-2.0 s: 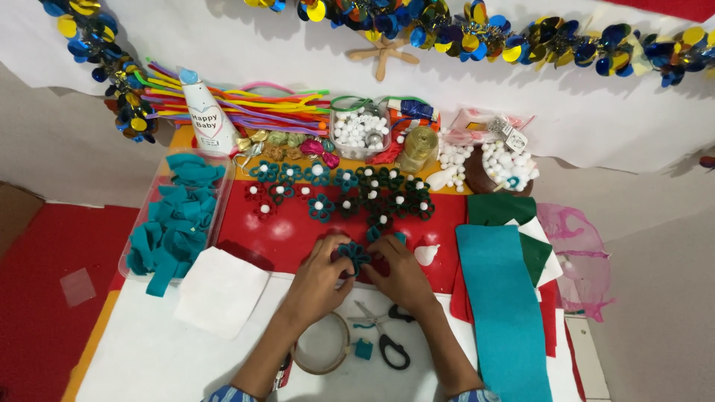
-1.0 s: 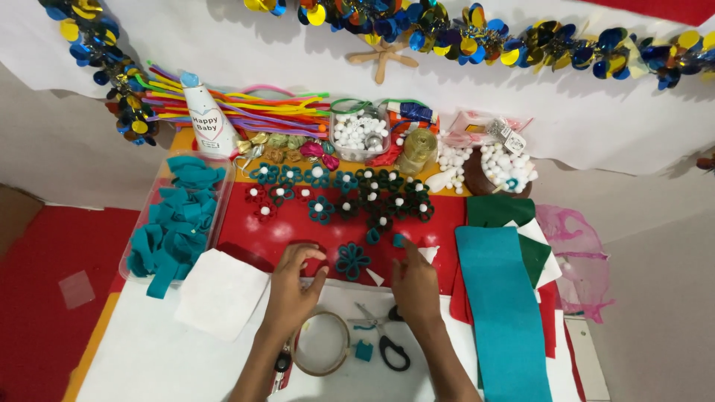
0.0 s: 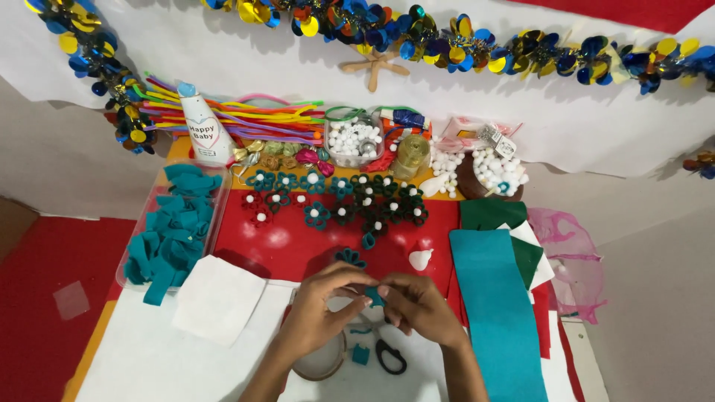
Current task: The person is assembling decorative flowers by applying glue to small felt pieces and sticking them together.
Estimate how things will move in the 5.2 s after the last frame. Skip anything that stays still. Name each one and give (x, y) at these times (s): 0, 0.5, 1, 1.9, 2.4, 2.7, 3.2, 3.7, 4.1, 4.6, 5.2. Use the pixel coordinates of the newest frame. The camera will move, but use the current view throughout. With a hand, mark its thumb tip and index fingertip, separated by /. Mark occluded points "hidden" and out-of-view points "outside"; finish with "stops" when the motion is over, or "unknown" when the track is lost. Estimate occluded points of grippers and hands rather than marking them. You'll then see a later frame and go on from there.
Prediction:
small teal felt petal: (374, 296) (363, 281) (364, 269) (369, 271) (372, 272) (372, 274) (372, 274) (363, 269) (363, 266) (378, 291) (386, 299)
small white glue bottle: (420, 259) (420, 258) (414, 272) (405, 272) (408, 272) (407, 273) (415, 264) (412, 255) (414, 256) (430, 266) (417, 281)
left hand: (370, 297)/(377, 283) (364, 290)/(365, 269) (358, 281)/(357, 268) (367, 284)/(365, 278) (371, 284)/(368, 279) (372, 284)/(368, 279) (372, 286)/(368, 280) (365, 281)/(354, 275) (358, 279)/(359, 275) (354, 289)/(365, 301) (368, 296)/(373, 312)
right hand: (380, 288)/(382, 307) (417, 264)/(427, 254) (419, 282)/(423, 268) (424, 276)/(417, 263) (425, 276)/(420, 265) (427, 276)/(419, 265) (435, 269)/(431, 261) (409, 260)/(419, 257) (408, 262)/(418, 258) (444, 271)/(437, 257) (443, 277)/(424, 265)

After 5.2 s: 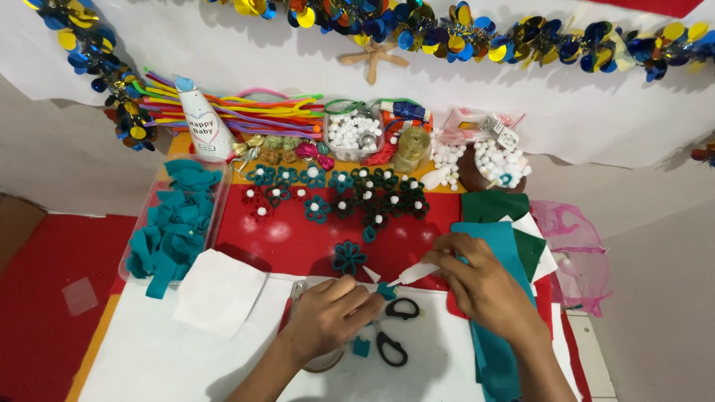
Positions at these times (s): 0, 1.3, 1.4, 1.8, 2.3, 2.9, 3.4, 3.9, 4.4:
small teal felt petal: (387, 290) (367, 264) (367, 263) (373, 262) (380, 262) (362, 270) hidden hidden hidden
small white glue bottle: (418, 272) (417, 247) stops
left hand: (368, 288)/(373, 303) (363, 272)/(364, 275) (363, 271)/(363, 276) (367, 273)/(365, 271) (342, 284)/(347, 272) (340, 276)/(342, 275) stops
right hand: (443, 269)/(424, 257) (418, 268)/(438, 250) (424, 278)/(427, 268) (376, 278)/(373, 265) (388, 267)/(383, 262) (370, 279)/(365, 276) (367, 271)/(360, 271) stops

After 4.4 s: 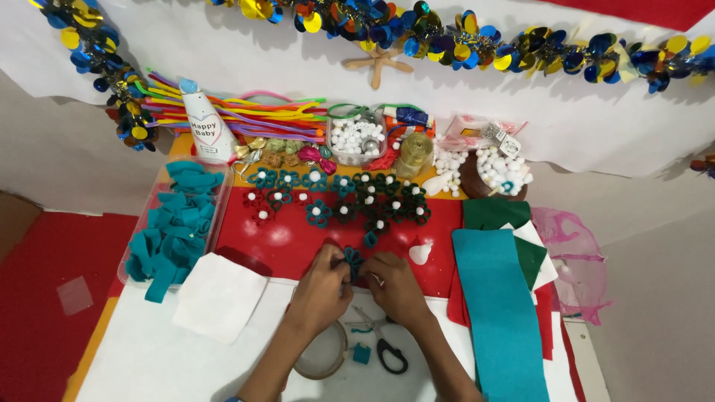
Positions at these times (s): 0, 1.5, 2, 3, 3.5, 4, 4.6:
left hand: (343, 284)/(342, 282) (341, 265)/(337, 245) (337, 263)/(340, 244) (336, 264)/(340, 256) (337, 266)/(341, 256) (325, 261)/(334, 251) (324, 264)/(335, 247)
right hand: (368, 276)/(363, 276) (366, 277)/(362, 253) (354, 264)/(350, 256) (363, 266)/(363, 262) (362, 265)/(365, 268) (354, 268)/(345, 256) (361, 260)/(349, 257)

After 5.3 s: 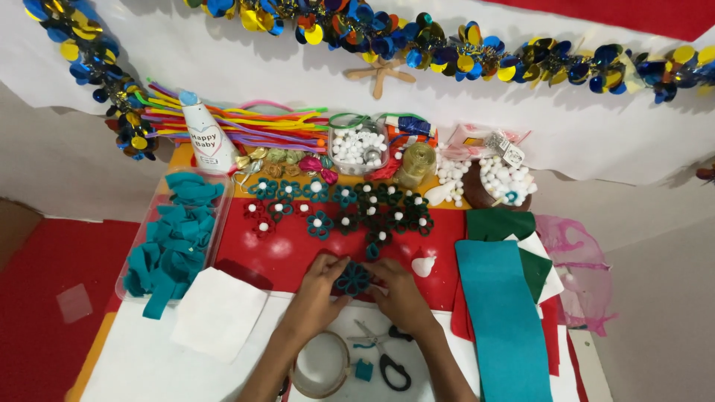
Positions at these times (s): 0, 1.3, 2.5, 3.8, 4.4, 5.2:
right hand: (369, 289)/(360, 264) (360, 290)/(360, 250) (359, 295)/(360, 254) (387, 275)/(374, 257) (366, 291)/(356, 255) (366, 289)/(360, 254)

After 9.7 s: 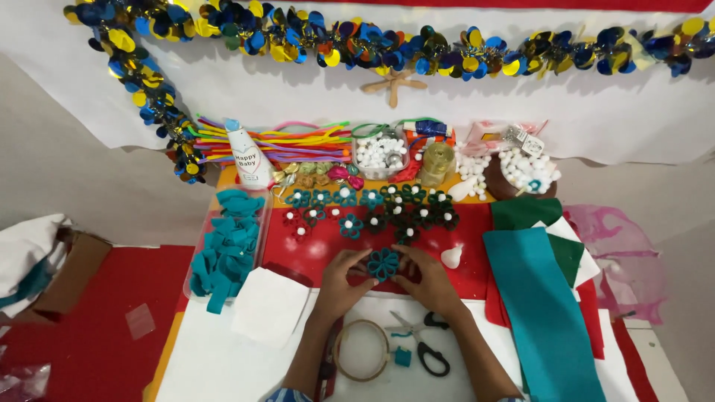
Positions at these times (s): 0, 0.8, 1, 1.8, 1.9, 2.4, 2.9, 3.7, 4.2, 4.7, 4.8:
small white bead: hidden hidden hidden hidden hidden hidden hidden hidden hidden (439, 188) (439, 213)
left hand: (375, 280)/(370, 248) (377, 283)/(375, 248) (382, 281)/(379, 245) (371, 277)/(381, 267) (371, 277)/(381, 265) (365, 277)/(380, 269) (356, 260)/(361, 246) (355, 258)/(358, 246) (356, 259)/(360, 248) (357, 257)/(361, 246) (362, 257)/(366, 247)
right hand: (396, 278)/(393, 246) (392, 283)/(388, 248) (394, 282)/(390, 246) (399, 271)/(385, 263) (399, 271)/(385, 264) (403, 271)/(387, 264) (411, 243)/(405, 230) (407, 154)/(397, 147) (406, 152)/(403, 146) (432, 198)/(434, 177) (440, 217)/(434, 202)

